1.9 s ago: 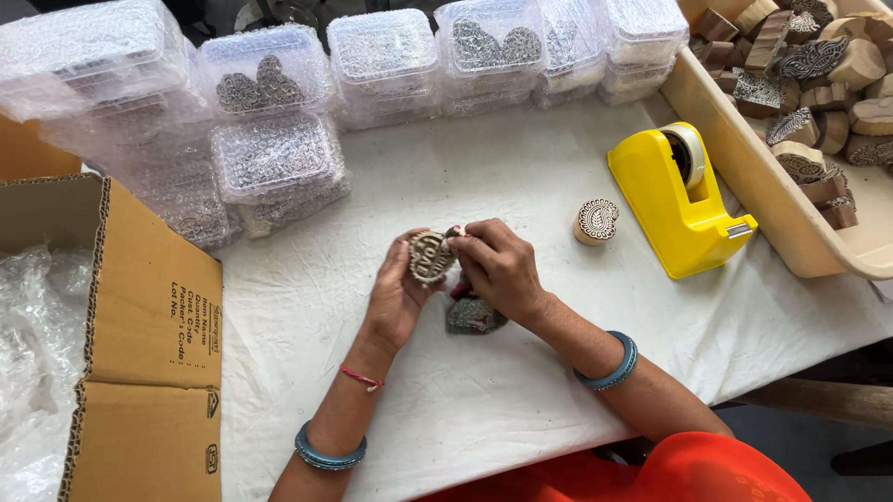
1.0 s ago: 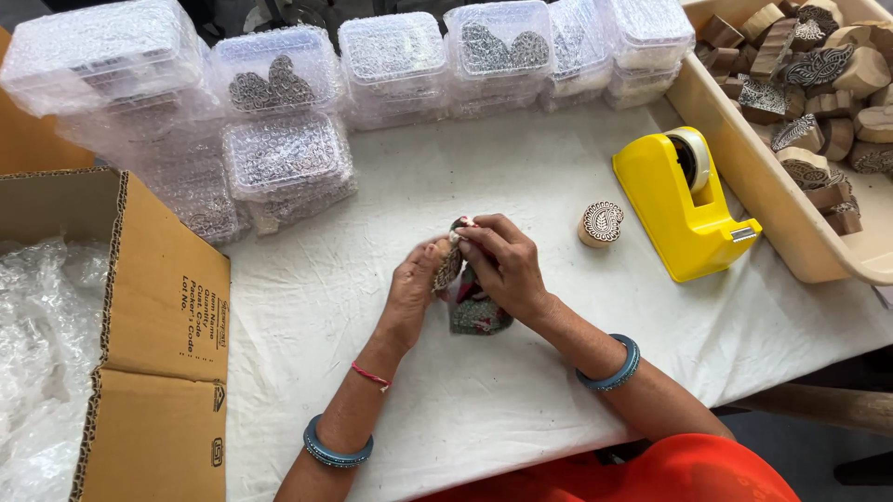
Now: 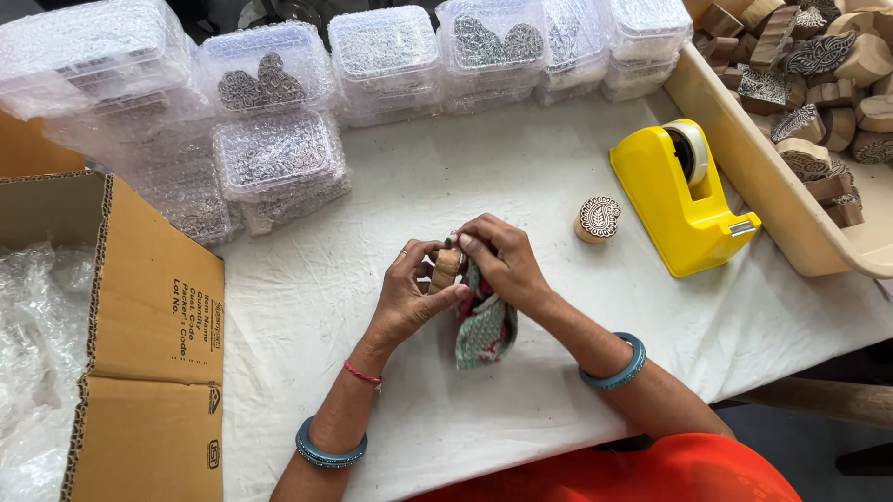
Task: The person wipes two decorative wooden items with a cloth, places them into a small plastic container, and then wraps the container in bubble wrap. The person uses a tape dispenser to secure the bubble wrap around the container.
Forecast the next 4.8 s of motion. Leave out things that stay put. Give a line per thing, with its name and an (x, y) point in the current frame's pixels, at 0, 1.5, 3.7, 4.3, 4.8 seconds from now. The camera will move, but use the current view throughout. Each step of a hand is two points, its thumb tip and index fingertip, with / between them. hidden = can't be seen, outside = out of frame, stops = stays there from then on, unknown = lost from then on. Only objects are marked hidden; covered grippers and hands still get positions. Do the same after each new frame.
heart-shaped wooden stamp with LOVE YOU lettering: (446, 269) (517, 184) (554, 198) stops
red and green patterned cloth: (483, 318) (497, 301) (479, 297) stops
left hand: (471, 292)/(453, 252) (471, 292)/(473, 261) unknown
right hand: (463, 237)/(456, 237) (517, 191)/(527, 176) (442, 276)/(430, 254) (440, 281)/(429, 259) (437, 283)/(435, 249)

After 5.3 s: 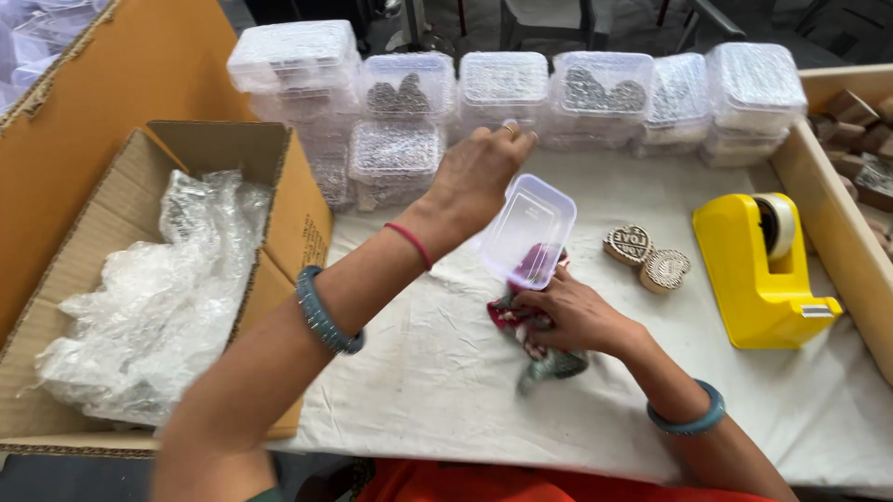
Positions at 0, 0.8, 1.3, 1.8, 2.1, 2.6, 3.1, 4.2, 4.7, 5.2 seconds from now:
red and green patterned cloth: (539, 335) (572, 318) (544, 294) (544, 294) (544, 294) (542, 250) (469, 279) (472, 220) (447, 239) (493, 239)
small clear plastic container with hinged lid: (527, 233) (466, 264) (456, 257) (469, 260) (481, 253) (491, 243) (478, 247) (498, 257) (476, 261) (497, 259)
left hand: (499, 175)/(527, 139) (414, 245)/(430, 215) (426, 252)/(387, 212) (446, 264)/(432, 243) (453, 239)/(454, 227) (455, 227)/(472, 224) (441, 227)/(454, 233) (480, 259)/(486, 220) (435, 221)/(468, 204) (458, 212)/(492, 205)
right hand: (535, 348)/(516, 303) (570, 304)/(560, 288) (498, 279)/(493, 265) (515, 274)/(517, 261) (657, 275)/(655, 238) (566, 250)/(562, 224) (496, 300)/(481, 280) (500, 224)/(492, 189) (474, 256)/(458, 221) (519, 258)/(507, 237)

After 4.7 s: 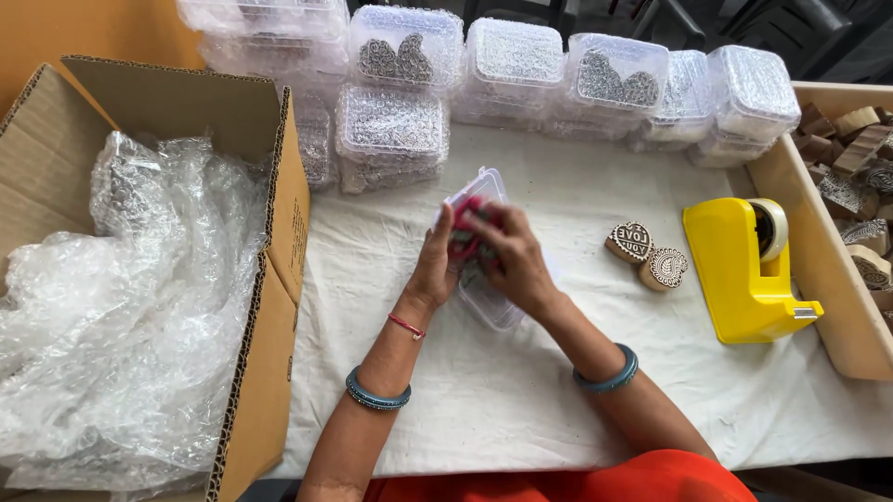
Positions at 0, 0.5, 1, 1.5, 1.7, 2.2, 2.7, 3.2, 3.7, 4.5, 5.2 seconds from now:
red and green patterned cloth: (473, 231) (522, 234) (560, 251) (515, 279) (523, 275) (534, 272) (537, 272) (546, 303) (555, 336) (563, 290) (619, 262)
small clear plastic container with hinged lid: (488, 254) (511, 253) (525, 247) (513, 249) (541, 247) (551, 258) (552, 255) (577, 274) (515, 227) (508, 226) (527, 253)
left hand: (448, 207)/(478, 189) (476, 198)/(503, 191) (507, 216)/(521, 208) (479, 204)/(489, 222) (507, 216)/(515, 216) (515, 235)/(522, 224) (508, 232)/(507, 236) (522, 251)/(530, 243) (477, 223)/(478, 212) (480, 229)/(494, 234) (506, 226)/(513, 236)
right hand: (484, 248)/(473, 209) (532, 252)/(522, 228) (556, 284)/(546, 254) (497, 337)/(492, 302) (514, 326)/(505, 305) (532, 302)/(521, 282) (528, 299)/(513, 271) (539, 283)/(542, 263) (547, 301)/(535, 296) (561, 262)/(558, 243) (608, 249)/(607, 238)

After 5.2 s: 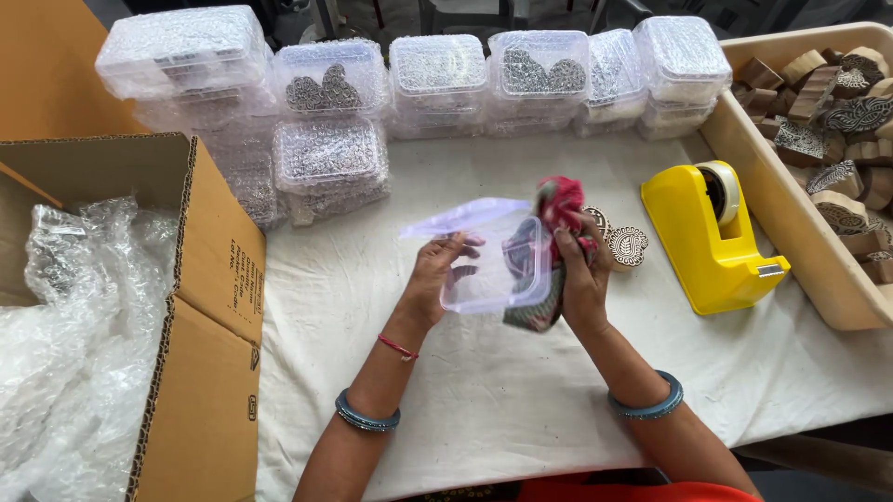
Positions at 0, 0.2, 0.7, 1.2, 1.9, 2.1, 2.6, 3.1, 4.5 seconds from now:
red and green patterned cloth: (553, 251) (501, 269) (488, 323) (506, 239) (527, 249) (536, 223) (512, 235) (534, 238) (489, 268)
small clear plastic container with hinged lid: (486, 257) (493, 280) (448, 215) (499, 248) (477, 239) (499, 261) (509, 263) (504, 258) (485, 237)
left hand: (460, 234)/(470, 242) (476, 246)/(485, 219) (420, 225)/(429, 214) (453, 233)/(454, 220) (443, 230)/(457, 238) (479, 242)/(490, 249) (473, 245)/(483, 232) (463, 239)/(472, 236) (442, 230)/(450, 227)
right hand: (556, 240)/(554, 229) (529, 249)/(512, 233) (485, 272)/(473, 284) (513, 255)/(515, 234) (516, 251)/(507, 223) (516, 242)/(526, 201) (503, 270)/(482, 232) (537, 257)/(537, 242) (486, 284)/(492, 254)

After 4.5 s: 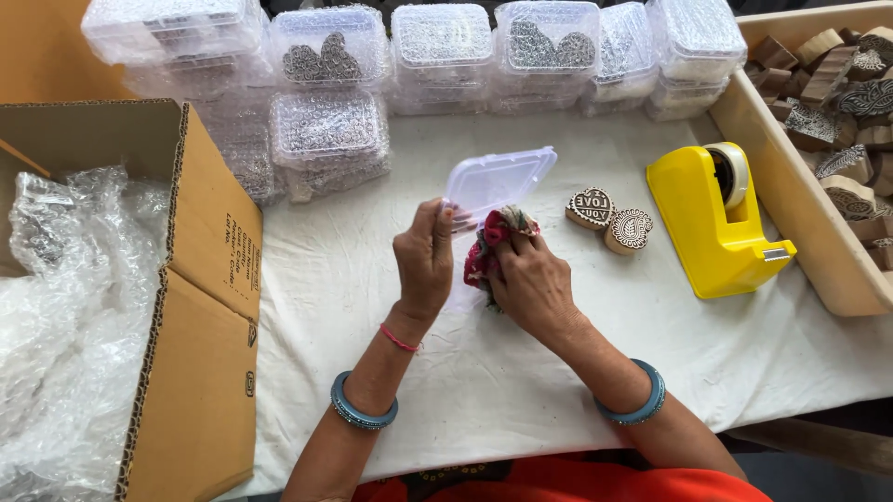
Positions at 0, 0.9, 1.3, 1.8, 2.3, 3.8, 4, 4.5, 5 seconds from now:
paisley-patterned wooden stamp: (628, 231) (628, 231) (628, 231) (628, 231) (628, 231) (628, 231) (628, 231) (648, 229) (487, 245)
red and green patterned cloth: (494, 248) (535, 255) (530, 264) (512, 272) (516, 288) (650, 321) stops
small clear plastic container with hinged lid: (491, 216) (427, 199) (480, 226) (457, 204) (496, 205) (493, 229) (499, 225) (509, 230) (508, 223)
left hand: (447, 208)/(455, 205) (371, 208)/(388, 208) (422, 206)/(442, 215) (417, 215)/(421, 218) (474, 225)/(456, 218) (453, 204)/(448, 206) (458, 210)/(450, 202) (456, 209)/(444, 187) (461, 213)/(457, 198)
right hand: (490, 265)/(497, 235) (536, 252)/(525, 246) (548, 221)/(532, 214) (537, 233)/(521, 223) (531, 236)/(503, 230) (661, 305)/(652, 259) (637, 234)/(640, 200) (628, 254)/(651, 206) (495, 270)/(475, 217)

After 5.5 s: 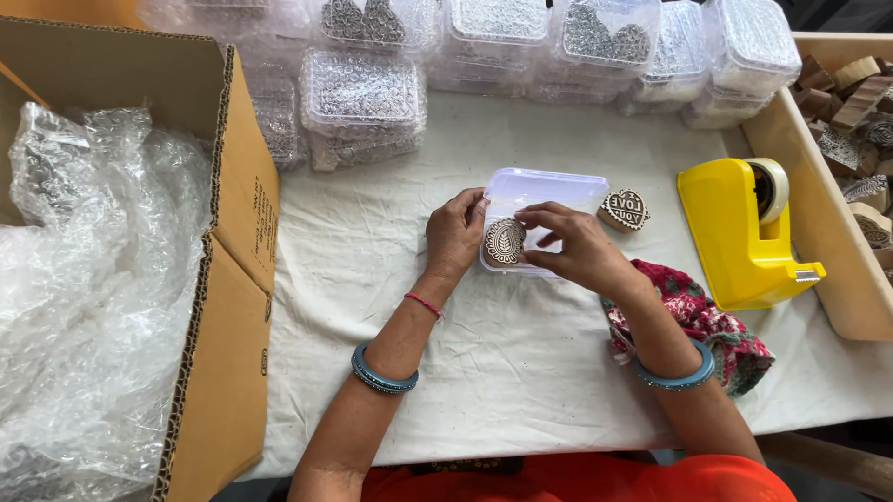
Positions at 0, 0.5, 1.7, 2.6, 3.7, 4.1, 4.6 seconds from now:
heart-shaped wooden stamp with LOVE YOU lettering: (624, 211) (624, 211) (545, 236) (547, 237) (556, 209) stops
paisley-patterned wooden stamp: (504, 243) (502, 238) (502, 238) (502, 238) (512, 208) stops
left hand: (485, 201)/(486, 193) (486, 202)/(483, 194) (493, 200)/(484, 189) (488, 217)/(494, 214) (500, 195)/(504, 166) (508, 212)/(509, 175) (515, 258)/(510, 184)
right hand: (521, 257)/(514, 220) (596, 238)/(594, 220) (530, 253)/(560, 225) (550, 258)/(546, 226) (551, 245)/(566, 182) (552, 252)/(570, 174) (555, 259)/(568, 173)

